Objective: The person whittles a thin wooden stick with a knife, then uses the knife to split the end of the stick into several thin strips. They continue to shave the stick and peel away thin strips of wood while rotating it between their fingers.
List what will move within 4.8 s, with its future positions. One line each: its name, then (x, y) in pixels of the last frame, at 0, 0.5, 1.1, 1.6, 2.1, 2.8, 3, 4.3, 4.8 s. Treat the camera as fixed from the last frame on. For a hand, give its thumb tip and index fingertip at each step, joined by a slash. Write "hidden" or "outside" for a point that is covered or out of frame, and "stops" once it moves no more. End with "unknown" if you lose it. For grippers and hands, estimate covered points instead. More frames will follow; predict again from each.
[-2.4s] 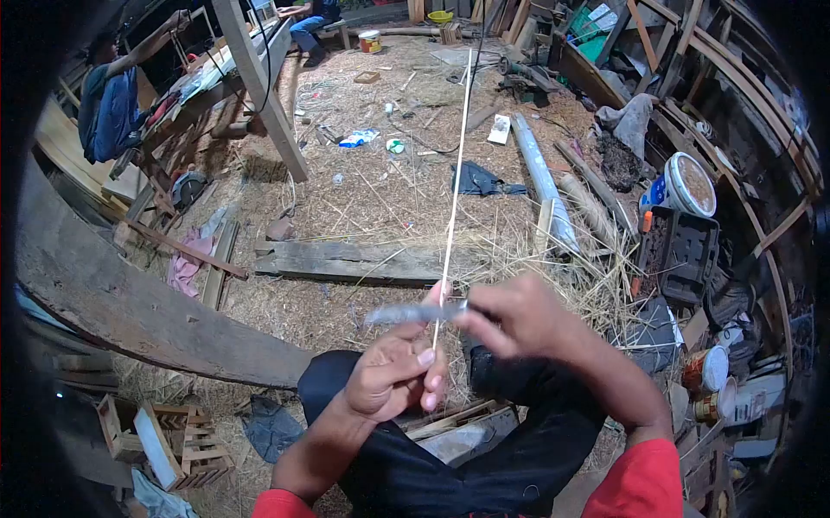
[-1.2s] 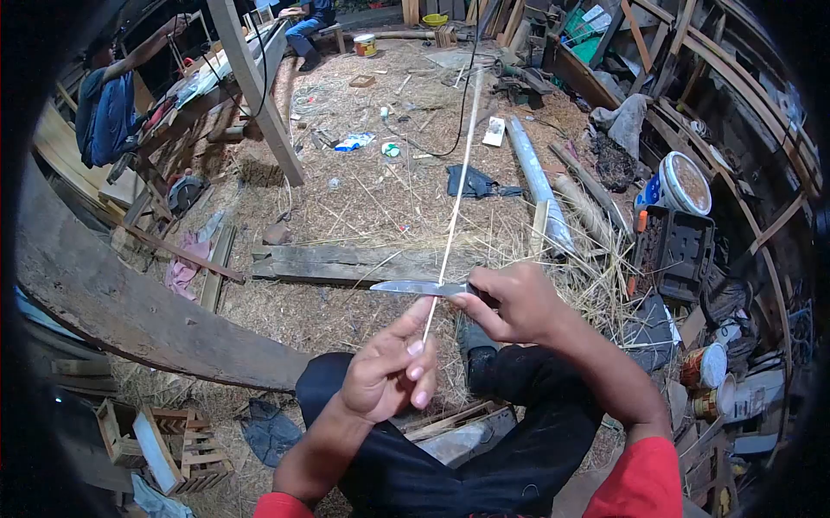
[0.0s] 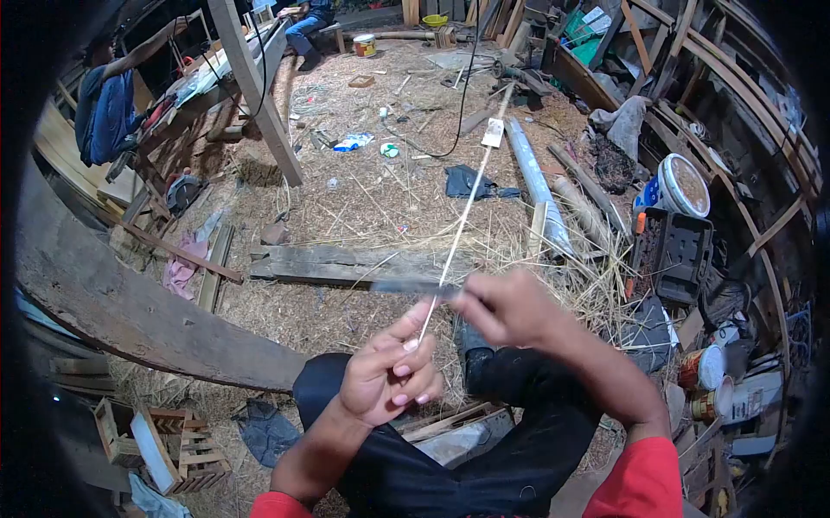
thin wooden stick: (463, 223) (473, 215) (480, 208) (479, 199) (475, 220) (474, 198) (489, 223) (469, 210) (473, 229)
knife with dark handle: (444, 290) (479, 226) (426, 324) (422, 310) (465, 241) (427, 296) (484, 230) (428, 293) (487, 225)
left hand: (412, 340)/(440, 293) (424, 340)/(444, 298) (412, 328)/(440, 291) (410, 331)/(432, 290) (416, 334)/(439, 295) (407, 333)/(433, 294) (416, 335)/(442, 298) (404, 341)/(428, 299) (432, 346)/(448, 310)
right hand: (453, 310)/(473, 307) (488, 241)/(503, 257) (440, 336)/(463, 331) (439, 319)/(465, 316) (476, 260)/(488, 273) (451, 299)/(465, 305) (474, 235)/(476, 256) (446, 309)/(471, 307) (466, 228)/(471, 245)

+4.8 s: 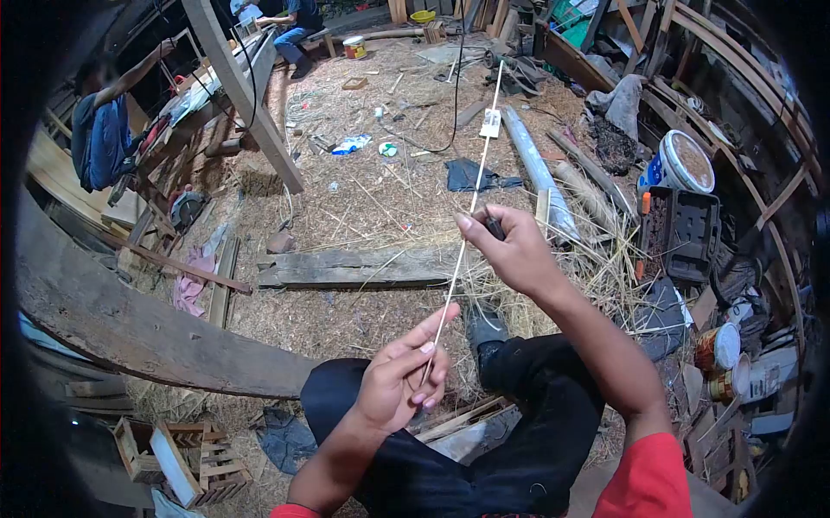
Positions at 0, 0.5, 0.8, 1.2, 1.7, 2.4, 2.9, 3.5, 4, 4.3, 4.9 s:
thin wooden stick: (468, 223) (425, 197) (428, 200) (436, 189) (436, 200) (425, 197) (434, 201) (435, 221) (458, 202) (446, 204) (445, 229)
knife with dark handle: (482, 218) (421, 323) (437, 291) (446, 258) (445, 258) (449, 255) (425, 305) (453, 221) (446, 235) (425, 279) (459, 232)
left hand: (434, 345)/(450, 307) (400, 330)/(421, 287) (407, 334)/(427, 292) (410, 337)/(428, 294) (409, 332)/(426, 289) (409, 330)/(423, 289) (400, 332)/(418, 289) (405, 338)/(428, 294) (438, 344)/(456, 314) (412, 304)/(440, 302) (417, 323)/(437, 319)
right hand: (460, 222)/(468, 239) (438, 335)/(463, 324) (454, 304)/(475, 295) (465, 274)/(486, 274) (464, 270)/(478, 269) (461, 273)/(481, 278) (440, 316)/(465, 309) (469, 240)/(481, 251) (456, 259)/(443, 242) (443, 298)/(425, 277) (475, 253)/(476, 252)

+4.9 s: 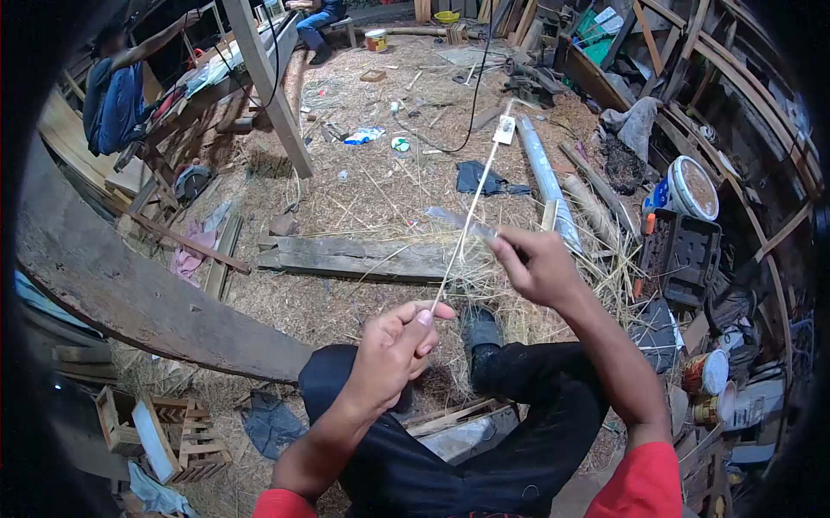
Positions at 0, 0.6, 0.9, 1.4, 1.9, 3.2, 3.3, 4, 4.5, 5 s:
thin wooden stick: (467, 224) (450, 215) (454, 203) (458, 207) (464, 192) (474, 191) (475, 193) (482, 207) (479, 197) (484, 208)
knife with dark handle: (477, 229) (441, 290) (451, 264) (467, 231) (433, 307) (435, 306) (447, 282) (489, 218) (450, 271) (486, 220)
left hand: (430, 313)/(449, 311) (417, 313)/(435, 284) (410, 317)/(433, 279) (420, 323)/(442, 279) (423, 318)/(443, 271) (425, 314)/(447, 274) (422, 315)/(446, 274) (429, 324)/(443, 286) (420, 314)/(442, 275) (429, 324)/(451, 288)
right hand: (491, 250)/(491, 250) (462, 305)/(462, 300) (463, 295)/(455, 278) (485, 254)/(480, 245) (458, 307)/(448, 284) (459, 317)/(449, 303) (466, 296)/(461, 281) (503, 234)/(503, 230) (469, 288)/(466, 280) (497, 239)/(498, 243)

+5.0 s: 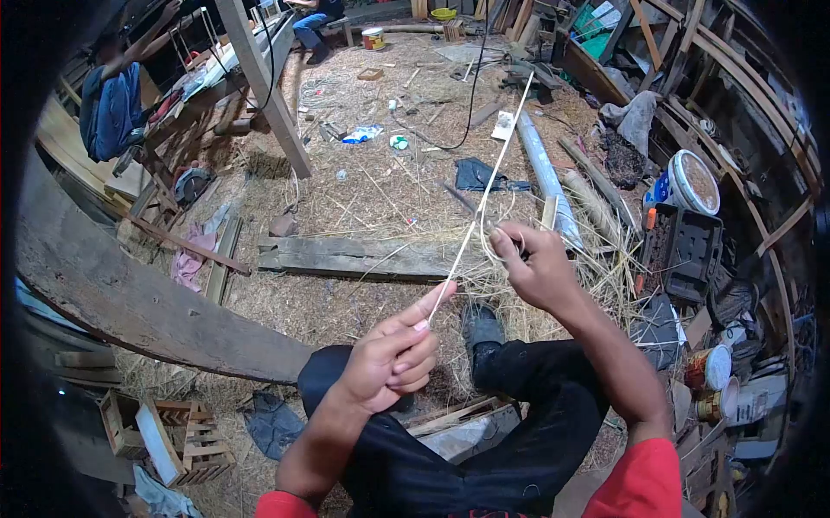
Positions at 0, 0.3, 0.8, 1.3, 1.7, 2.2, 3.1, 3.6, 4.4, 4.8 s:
thin wooden stick: (480, 207) (467, 204) (462, 210) (468, 211) (479, 208) (461, 218) (470, 228) (495, 210) (461, 213) (467, 221)
knife with dark handle: (482, 219) (435, 290) (446, 262) (467, 230) (430, 308) (446, 252) (462, 244) (477, 222) (475, 264) (453, 257)
left hand: (425, 326)/(448, 288) (417, 309)/(438, 273) (408, 311)/(432, 270) (413, 319)/(435, 275) (416, 313)/(444, 269) (409, 314)/(439, 270) (419, 325)/(437, 281) (420, 333)/(442, 293) (435, 267)/(449, 278) (453, 270)/(467, 279)
right hand: (494, 238)/(495, 242) (455, 306)/(449, 291) (460, 287)/(454, 272) (486, 248)/(485, 241) (458, 304)/(456, 302) (460, 282)/(452, 271) (476, 258)/(472, 247) (482, 247)/(480, 253) (475, 288)/(476, 264) (461, 258)/(479, 252)

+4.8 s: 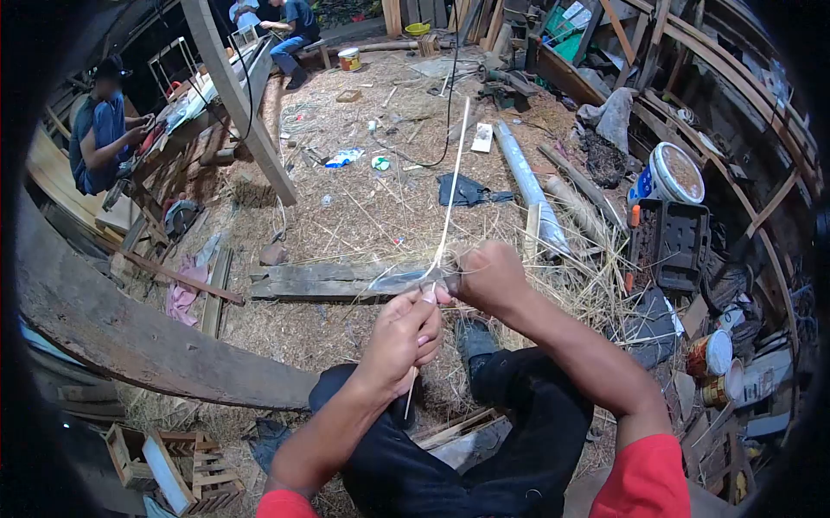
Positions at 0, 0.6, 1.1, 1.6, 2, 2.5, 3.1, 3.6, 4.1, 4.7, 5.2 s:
thin wooden stick: (442, 243) (444, 283) (450, 303) (440, 297) (463, 329) (456, 312) (452, 328) (451, 308) (445, 276) (409, 250) (445, 254)
knife with dark handle: (434, 278) (450, 250) (453, 247) (442, 266) (505, 206) (476, 237) (569, 201) (523, 199) (549, 205) (503, 221) (484, 195)
left hand: (432, 293)/(447, 299) (427, 313)/(451, 311) (448, 309)/(460, 325) (445, 282)/(457, 302) (462, 324)/(470, 348) (462, 296)/(479, 306) (456, 317)/(470, 333) (451, 301)/(473, 312) (416, 318)/(440, 291) (377, 298)/(405, 254) (414, 317)/(434, 270)
right hand: (442, 279)/(459, 271) (468, 259)/(481, 257) (476, 250)/(482, 254) (458, 275)/(469, 270) (509, 220)/(519, 220) (487, 244)/(494, 245) (555, 215)/(562, 220) (495, 197)/(487, 213) (537, 201)/(540, 199) (503, 223)/(505, 177) (460, 216)/(461, 207)

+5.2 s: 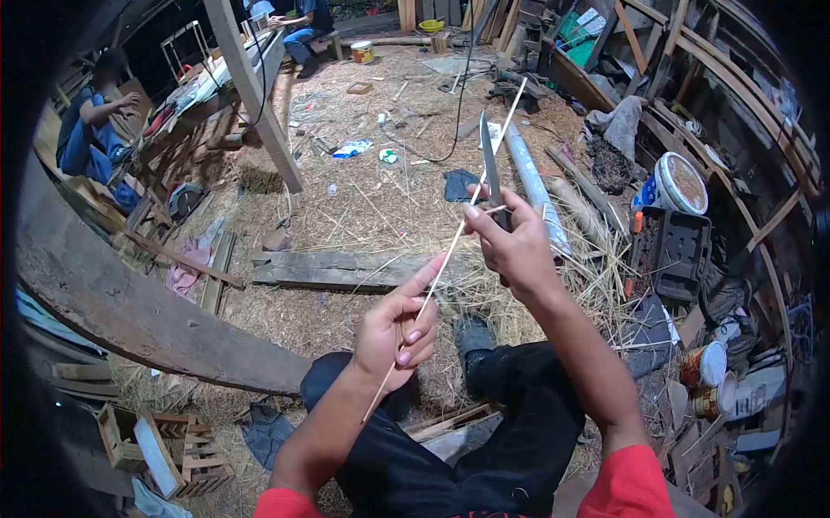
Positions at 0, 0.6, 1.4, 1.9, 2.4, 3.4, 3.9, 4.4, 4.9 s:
thin wooden stick: (454, 242) (418, 256) (420, 243) (427, 241) (428, 241) (435, 253) (434, 239) (437, 234) (446, 253)
knife with dark handle: (494, 188) (471, 238) (430, 244) (483, 218) (405, 300) (464, 229) (433, 267) (438, 264) (515, 208)
left hand: (420, 302)/(442, 258) (391, 297)/(413, 263) (383, 304)/(409, 262) (395, 297)/(424, 263) (392, 297)/(419, 259) (397, 309)/(426, 266) (397, 296)/(422, 262) (396, 303)/(424, 260) (403, 309)/(431, 273)
right hand: (470, 206)/(470, 199) (467, 255)/(452, 211) (454, 273)/(424, 226) (476, 243)/(475, 198) (452, 311)/(408, 273) (471, 256)/(452, 206) (448, 293)/(423, 250) (460, 286)/(428, 247) (506, 229)/(498, 180)

